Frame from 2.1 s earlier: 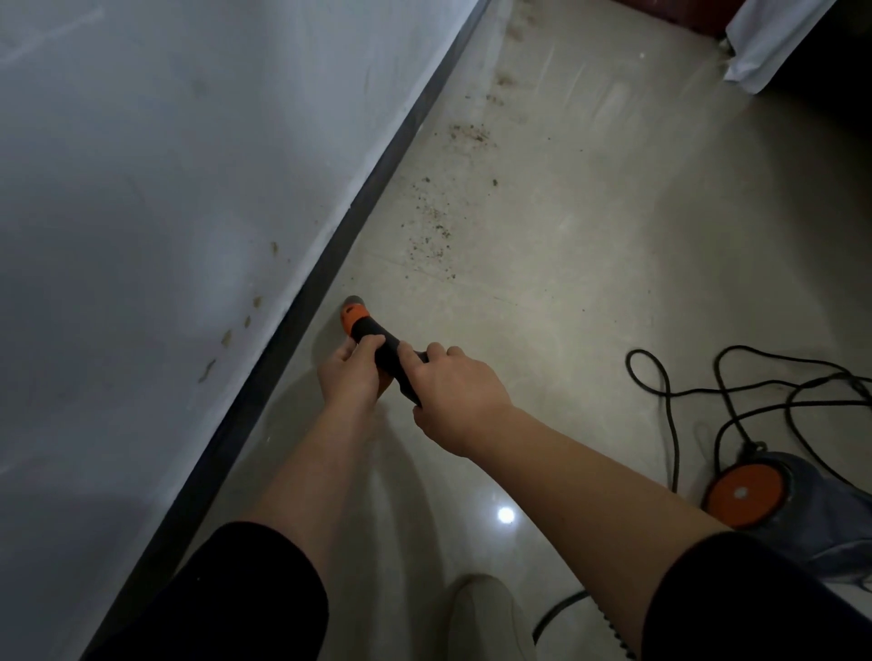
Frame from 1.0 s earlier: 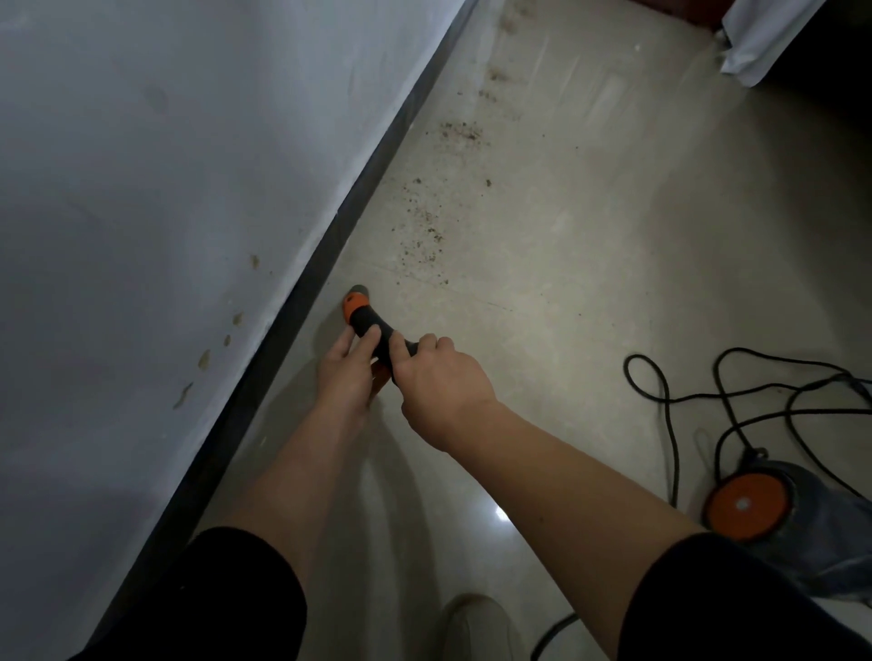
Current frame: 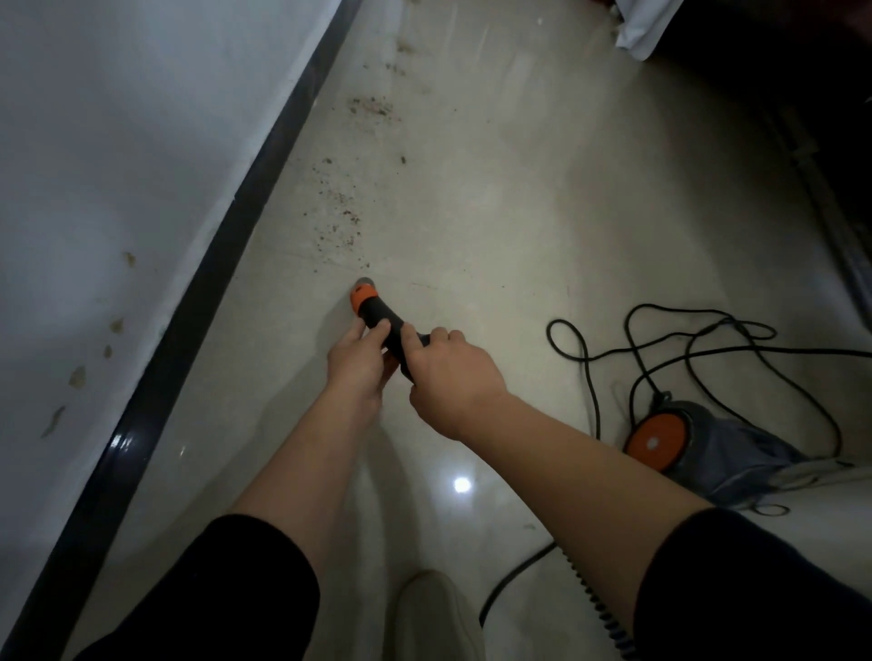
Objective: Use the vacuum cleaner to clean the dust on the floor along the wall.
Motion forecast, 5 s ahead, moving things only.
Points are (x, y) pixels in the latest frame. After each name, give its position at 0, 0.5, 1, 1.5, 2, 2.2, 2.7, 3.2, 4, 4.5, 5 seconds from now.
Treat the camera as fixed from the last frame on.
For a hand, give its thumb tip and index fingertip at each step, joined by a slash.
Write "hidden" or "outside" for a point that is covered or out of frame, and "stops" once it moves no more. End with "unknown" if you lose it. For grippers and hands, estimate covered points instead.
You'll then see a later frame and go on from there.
black and orange vacuum hose nozzle: (394, 334) (428, 331) (448, 330) (424, 314) (402, 281) (376, 271) (342, 272) (308, 277) (398, 257) (443, 257) (474, 266)
left hand: (386, 324)/(378, 313) (424, 324)/(412, 311) (442, 322)/(430, 311) (418, 305)/(402, 295) (394, 274)/(371, 268) (370, 267)/(344, 268) (332, 268)/(325, 273) (302, 272)/(284, 282) (395, 249)/(389, 256) (441, 246)/(429, 252) (469, 255)/(455, 265)
right hand: (421, 373)/(408, 307) (453, 371)/(443, 308) (472, 369)/(461, 312) (447, 353)/(435, 298) (431, 315)/(414, 263) (416, 302)/(389, 250) (387, 297)/(355, 244) (350, 297)/(320, 241) (442, 304)/(422, 260) (479, 286)/(457, 248) (507, 291)/(485, 245)

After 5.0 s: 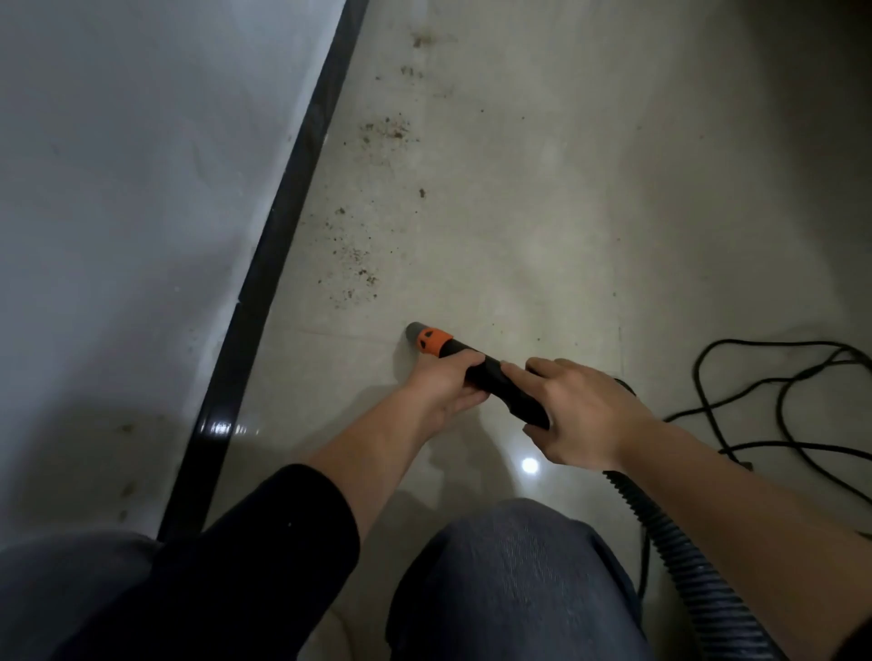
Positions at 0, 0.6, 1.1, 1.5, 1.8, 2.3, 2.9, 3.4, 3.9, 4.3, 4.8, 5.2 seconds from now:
black and orange vacuum hose nozzle: (485, 372) (540, 383) (496, 380) (468, 362) (436, 355) (399, 350) (377, 348) (344, 349) (331, 336) (335, 331) (373, 335) (403, 334)
left hand: (480, 357)/(468, 358) (541, 371)/(531, 378) (498, 369)/(495, 375) (468, 350)/(464, 357) (435, 343)/(433, 351) (397, 339)/(395, 347) (375, 338)/(376, 344) (342, 340)/(347, 345) (327, 325)/(332, 330) (333, 320)/(340, 325) (371, 324)/(376, 331) (401, 323)/(404, 332)
right hand: (522, 413)/(495, 353) (594, 425)/(546, 361) (544, 422)/(505, 358) (508, 400)/(472, 337) (472, 391)/(439, 327) (435, 384)/(399, 321) (415, 379)/(378, 319) (384, 380)/(343, 322) (363, 369)/(326, 308) (368, 364)/(333, 301) (405, 369)/(371, 304) (434, 367)/(402, 302)

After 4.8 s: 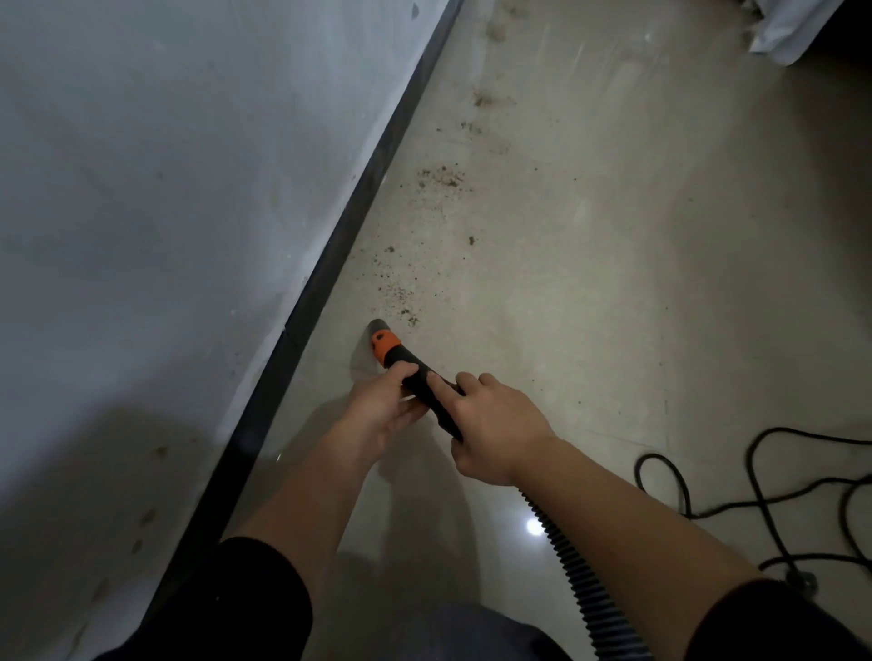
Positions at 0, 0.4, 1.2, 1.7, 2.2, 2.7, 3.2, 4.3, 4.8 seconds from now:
black and orange vacuum hose nozzle: (418, 382) (449, 384) (485, 384) (453, 368) (409, 359) (380, 344) (406, 341) (495, 351) (470, 337)
left hand: (416, 369)/(418, 376) (446, 372)/(447, 381) (481, 371)/(484, 381) (450, 356)/(453, 364) (406, 347)/(411, 353) (376, 334)/(380, 342) (402, 330)/(407, 339) (494, 339)/(495, 348) (470, 330)/(469, 336)
right hand: (450, 424)/(422, 351) (481, 425)/(455, 352) (517, 426)/(492, 354) (482, 408)/(458, 339) (440, 394)/(411, 326) (410, 381)/(382, 313) (433, 377)/(407, 310) (526, 393)/(502, 325) (504, 378)/(477, 318)

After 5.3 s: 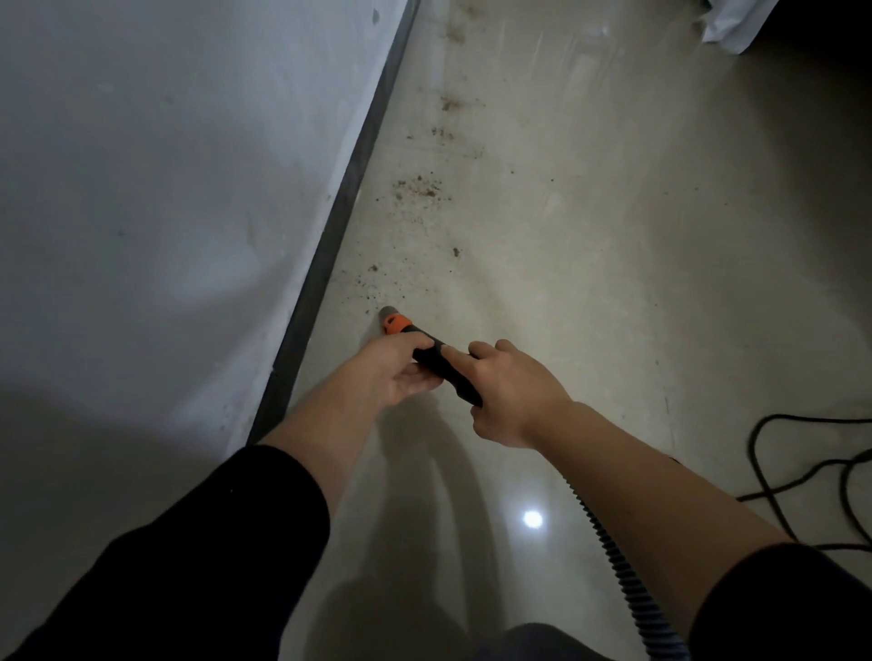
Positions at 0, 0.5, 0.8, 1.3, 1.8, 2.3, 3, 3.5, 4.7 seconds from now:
black and orange vacuum hose nozzle: (431, 354) (398, 337) (395, 334) (391, 331) (412, 334) (454, 341) (509, 352) (518, 344) (426, 316)
left hand: (434, 347)/(431, 349) (399, 329)/(403, 334) (396, 327)/(403, 334) (391, 319)/(394, 328) (412, 323)/(412, 331) (452, 330)/(450, 337) (505, 341)/(500, 348) (514, 331)/(509, 340) (421, 303)/(420, 311)
right hand: (471, 396)/(439, 337) (438, 371)/(401, 311) (435, 364)/(397, 308) (430, 355)/(395, 305) (447, 360)/(416, 302) (492, 374)/(461, 315) (544, 387)/(514, 330) (551, 378)/(524, 329) (455, 347)/(425, 290)

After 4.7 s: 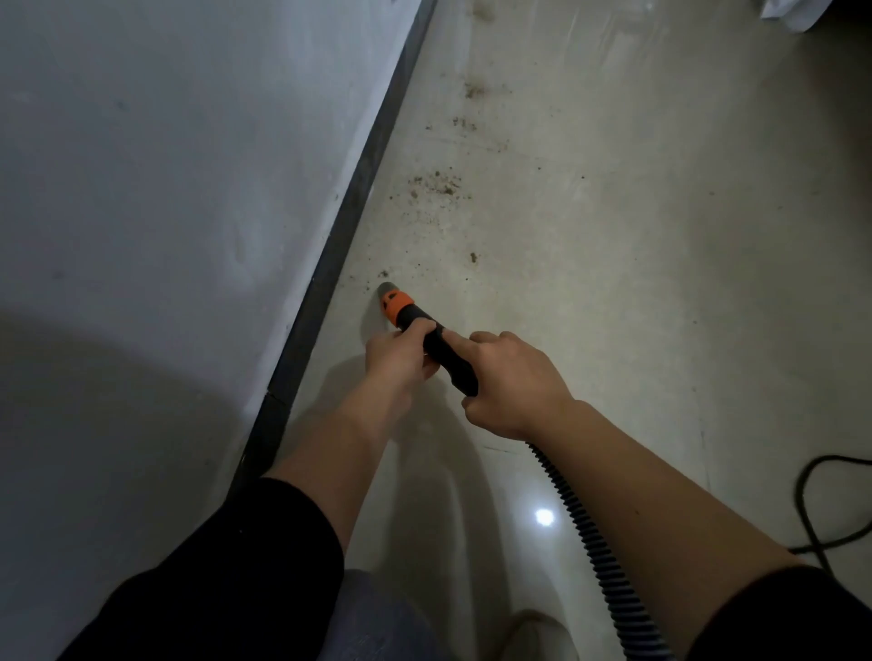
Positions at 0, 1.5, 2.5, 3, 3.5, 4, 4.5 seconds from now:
black and orange vacuum hose nozzle: (435, 342) (440, 329) (538, 346) (525, 333) (496, 313) (450, 304) (404, 301)
left hand: (430, 326)/(428, 335) (435, 316)/(438, 323) (535, 332)/(534, 341) (519, 321)/(523, 328) (492, 303)/(496, 307) (444, 296)/(446, 301) (399, 293)/(403, 299)
right hand: (465, 380)/(434, 314) (464, 372)/(449, 298) (561, 394)/(550, 325) (548, 377)/(535, 308) (519, 355)/(507, 288) (472, 348)/(457, 285) (429, 340)/(408, 276)

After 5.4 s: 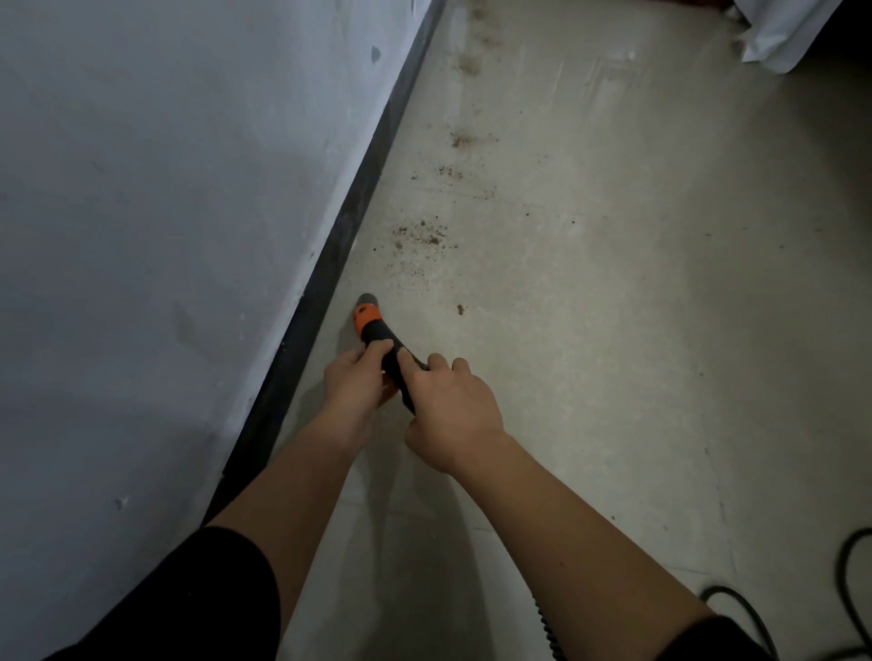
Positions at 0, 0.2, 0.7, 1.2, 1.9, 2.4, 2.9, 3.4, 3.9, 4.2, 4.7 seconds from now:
black and orange vacuum hose nozzle: (392, 357) (418, 360) (482, 374) (503, 375) (451, 344) (402, 339) (381, 341) (451, 388) (492, 433) (497, 409) (524, 320)
left hand: (387, 345)/(392, 346) (412, 349)/(414, 350) (476, 361)/(479, 364) (499, 361)/(503, 365) (444, 329)/(446, 333) (397, 326)/(399, 329) (376, 328)/(375, 327) (449, 374)/(445, 382) (486, 413)/(482, 421) (491, 392)/(490, 402) (517, 306)/(516, 317)
right hand: (419, 407)/(402, 332) (443, 411)/(428, 336) (500, 429)/(493, 348) (524, 427)/(516, 349) (474, 386)/(455, 325) (426, 378)/(405, 321) (407, 385)/(385, 318) (483, 446)/(462, 363) (523, 500)/(501, 404) (529, 462)/(506, 375) (557, 357)/(531, 287)

